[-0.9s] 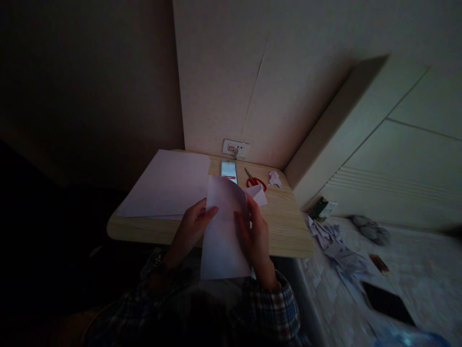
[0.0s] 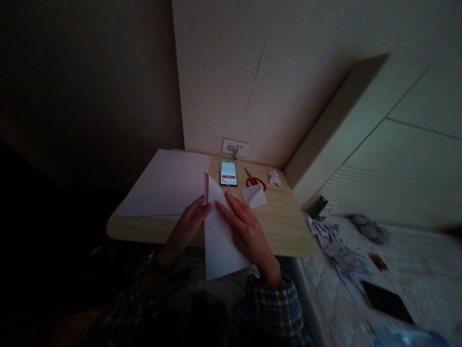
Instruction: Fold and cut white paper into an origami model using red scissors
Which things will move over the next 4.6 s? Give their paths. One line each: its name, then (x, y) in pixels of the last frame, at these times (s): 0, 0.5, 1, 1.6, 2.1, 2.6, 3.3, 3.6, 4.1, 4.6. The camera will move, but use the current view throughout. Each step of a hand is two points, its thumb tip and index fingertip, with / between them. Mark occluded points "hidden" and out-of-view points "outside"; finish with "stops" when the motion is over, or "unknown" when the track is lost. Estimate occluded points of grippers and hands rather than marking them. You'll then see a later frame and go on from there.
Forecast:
white paper sheet: (222, 231) (224, 231) (226, 223) (229, 221) (229, 221) (229, 221) (230, 225) stops
left hand: (216, 203)/(218, 201) (226, 214)/(224, 210) (225, 210)/(221, 207) (229, 210)/(227, 209) (225, 207)/(224, 210) (226, 208)/(225, 210) (227, 210)/(225, 216) (226, 211)/(225, 216) (226, 212)/(225, 217) (226, 215)/(225, 220)
right hand: (233, 222)/(218, 203) (229, 210)/(230, 207) (236, 205)/(241, 203) (240, 204)/(246, 202) (238, 204)/(245, 203) (238, 204)/(244, 203) (241, 204)/(242, 202) (242, 204)/(244, 204) (244, 203)/(245, 202) (249, 199)/(253, 205)

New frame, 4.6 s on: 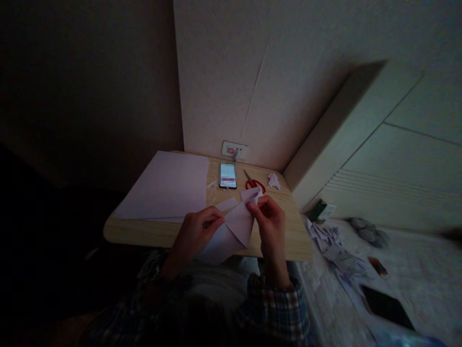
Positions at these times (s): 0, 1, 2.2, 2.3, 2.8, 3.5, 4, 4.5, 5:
white paper sheet: (229, 232) (228, 234) (222, 226) (219, 224) (217, 222) (219, 228) (218, 224) stops
left hand: (225, 219)/(224, 224) (224, 219)/(223, 225) (216, 212)/(215, 216) (213, 210)/(212, 214) (210, 209)/(208, 213) (216, 210)/(212, 213) (211, 206)/(206, 212) stops
right hand: (248, 203)/(253, 208) (255, 195)/(251, 206) (236, 209)/(237, 220) (232, 211)/(236, 223) (230, 215)/(232, 224) (233, 212)/(244, 227) (232, 214)/(234, 225) (235, 211)/(236, 225) (235, 210)/(232, 218)

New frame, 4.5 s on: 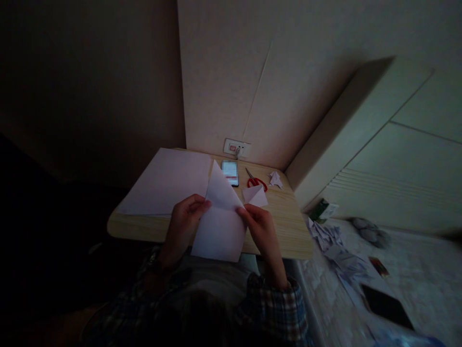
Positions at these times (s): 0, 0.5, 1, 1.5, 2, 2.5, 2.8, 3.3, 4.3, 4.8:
white paper sheet: (219, 218) (221, 220) (221, 225) (224, 231) (225, 239) (225, 243) (226, 243) (222, 240) (224, 238) (220, 236)
left hand: (212, 203)/(208, 209) (213, 205)/(209, 211) (215, 205)/(211, 211) (220, 210)/(215, 216) (228, 217)/(221, 223) (228, 221)/(222, 224) (228, 221)/(223, 225) (226, 218)/(219, 222) (224, 216)/(217, 220) (219, 211)/(213, 216)
right hand: (237, 208)/(238, 222) (237, 207)/(234, 215) (234, 205)/(232, 211) (235, 204)/(233, 205) (242, 199)/(240, 205) (248, 196)/(243, 200) (249, 192)/(242, 197) (239, 200)/(241, 212) (240, 202)/(243, 218) (230, 208)/(230, 218)

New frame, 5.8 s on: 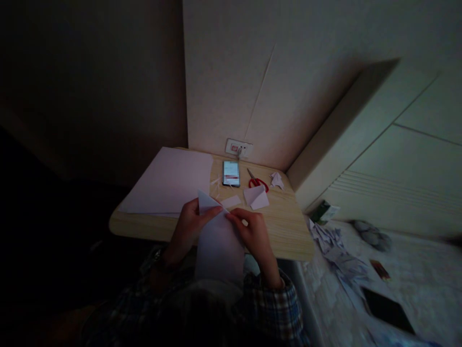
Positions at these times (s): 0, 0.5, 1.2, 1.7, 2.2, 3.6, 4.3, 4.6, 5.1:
white paper sheet: (219, 239) (220, 241) (223, 244) (227, 228) (230, 228) (238, 216) (223, 221) (220, 222) (219, 230)
left hand: (223, 207)/(217, 206) (219, 206)/(214, 205) (187, 186)/(184, 188) (216, 203)/(216, 207) (222, 208)/(223, 209) (207, 199)/(205, 190) (214, 205)/(210, 209) (211, 204)/(211, 209) (214, 207)/(215, 209)
right hand: (227, 214)/(224, 224) (225, 215)/(224, 226) (230, 215)/(228, 226) (234, 210)/(229, 214) (236, 211)/(231, 214) (256, 206)/(254, 211) (245, 210)/(245, 213) (241, 212)/(244, 218) (237, 213)/(240, 219)

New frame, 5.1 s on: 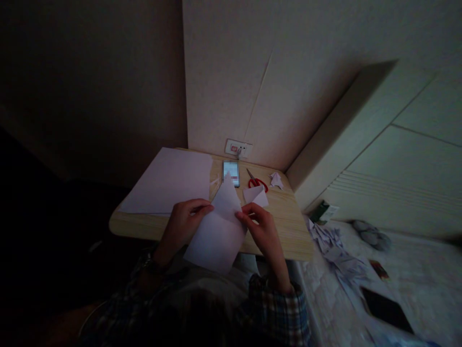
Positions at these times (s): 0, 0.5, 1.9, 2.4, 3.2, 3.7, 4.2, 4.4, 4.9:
white paper sheet: (219, 229) (222, 235) (219, 245) (218, 246) (215, 225) (213, 223) (219, 224) (222, 219) (222, 220)
left hand: (213, 207)/(215, 209) (219, 212)/(220, 216) (221, 220)/(221, 225) (218, 213)/(219, 218) (209, 201)/(207, 199) (206, 202)/(207, 192) (210, 205)/(209, 195) (209, 206)/(207, 195) (210, 205)/(204, 202)
right hand: (237, 213)/(240, 219) (237, 210)/(239, 217) (243, 206)/(240, 214) (237, 209)/(241, 225) (230, 221)/(230, 206) (229, 221)/(231, 196) (245, 207)/(238, 201) (247, 207)/(242, 206) (247, 207)/(250, 196)

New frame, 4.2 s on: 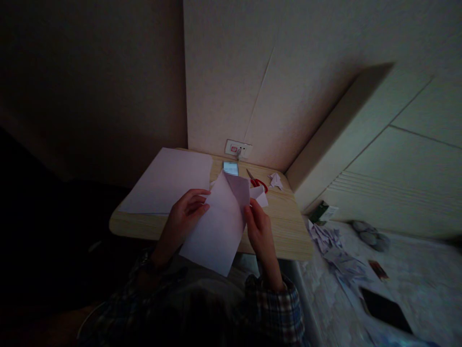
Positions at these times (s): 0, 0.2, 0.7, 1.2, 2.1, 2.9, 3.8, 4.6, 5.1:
white paper sheet: (219, 224) (222, 219) (222, 220) (213, 214) (228, 226) (228, 211) (219, 227) (216, 223) (217, 217)
left hand: (210, 205)/(209, 195) (209, 205)/(207, 195) (210, 205)/(204, 202) (202, 200)/(205, 194) (212, 204)/(214, 207) (214, 202)/(214, 202) (217, 200)/(217, 205) (214, 198)/(211, 204) (211, 197)/(210, 201)
right hand: (245, 207)/(238, 201) (247, 207)/(241, 206) (246, 207)/(250, 196) (248, 209)/(244, 197) (234, 212)/(228, 211) (250, 206)/(254, 194) (254, 228)/(231, 209) (239, 233)/(233, 203) (259, 202)/(249, 209)

